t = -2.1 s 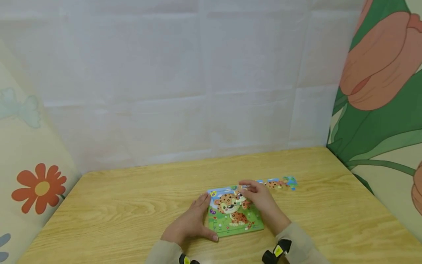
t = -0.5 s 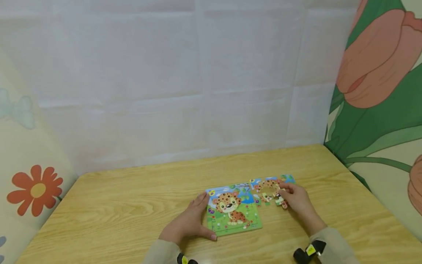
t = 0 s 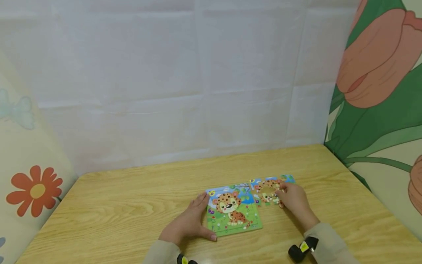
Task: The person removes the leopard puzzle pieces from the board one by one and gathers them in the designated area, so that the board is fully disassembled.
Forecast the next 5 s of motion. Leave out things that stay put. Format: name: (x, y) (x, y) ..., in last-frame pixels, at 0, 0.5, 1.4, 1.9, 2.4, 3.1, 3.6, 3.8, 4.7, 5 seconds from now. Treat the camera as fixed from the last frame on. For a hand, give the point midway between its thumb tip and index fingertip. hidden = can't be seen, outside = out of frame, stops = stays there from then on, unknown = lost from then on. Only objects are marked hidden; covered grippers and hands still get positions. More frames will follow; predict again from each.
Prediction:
right hand: (264, 189) (264, 190) (244, 186) (230, 197) (225, 201) (225, 204) (225, 204) (225, 204) (226, 194) (230, 190)

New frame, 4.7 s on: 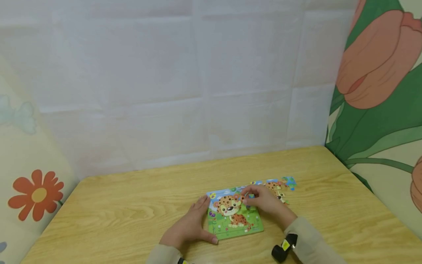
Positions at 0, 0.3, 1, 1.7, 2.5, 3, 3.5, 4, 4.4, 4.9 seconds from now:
blue pond puzzle piece: (248, 201) (249, 199) (267, 195) (291, 192) (296, 196) stops
right hand: (227, 197) (230, 192) (252, 183) (273, 184) (279, 189) (279, 191) (283, 180) (263, 181) (242, 191) (217, 201)

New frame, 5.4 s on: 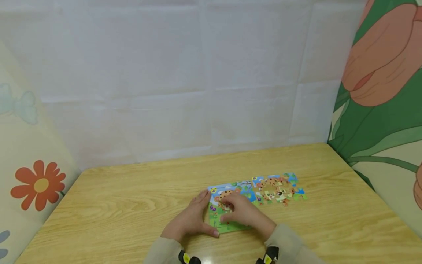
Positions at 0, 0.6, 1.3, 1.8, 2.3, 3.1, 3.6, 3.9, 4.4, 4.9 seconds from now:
green flowery corner puzzle piece: (217, 220) (217, 220) (217, 220) (219, 217) (223, 218) (249, 207) (268, 210) (271, 214) stops
right hand: (206, 210) (205, 215) (206, 215) (206, 214) (208, 206) (229, 193) (247, 197) (251, 202) stops

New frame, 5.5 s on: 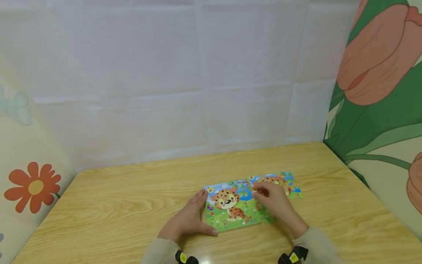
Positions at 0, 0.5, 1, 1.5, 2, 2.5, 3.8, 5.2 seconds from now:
leopard body puzzle piece: (234, 216) (234, 216) (234, 216) (234, 216) (232, 214) (234, 211) (267, 200) (286, 208)
right hand: (238, 191) (222, 204) (217, 215) (220, 215) (220, 215) (219, 202) (252, 189) (270, 201)

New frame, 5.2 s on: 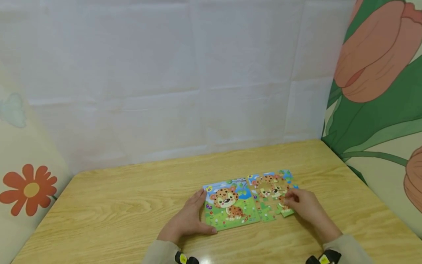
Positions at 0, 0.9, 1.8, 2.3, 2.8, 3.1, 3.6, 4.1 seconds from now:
right hand: (269, 199) (267, 187) (230, 205) (228, 208) (230, 208) (231, 208) (232, 206) (231, 197)

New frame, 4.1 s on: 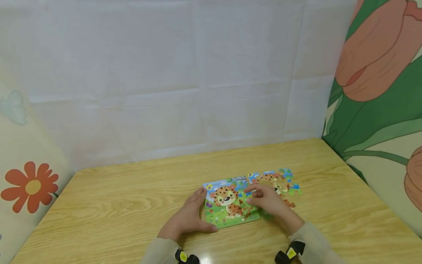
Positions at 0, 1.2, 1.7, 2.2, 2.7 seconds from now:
green corner puzzle piece with tail: (250, 206) (294, 198) (302, 202) stops
right hand: (231, 195) (276, 190) (286, 193) stops

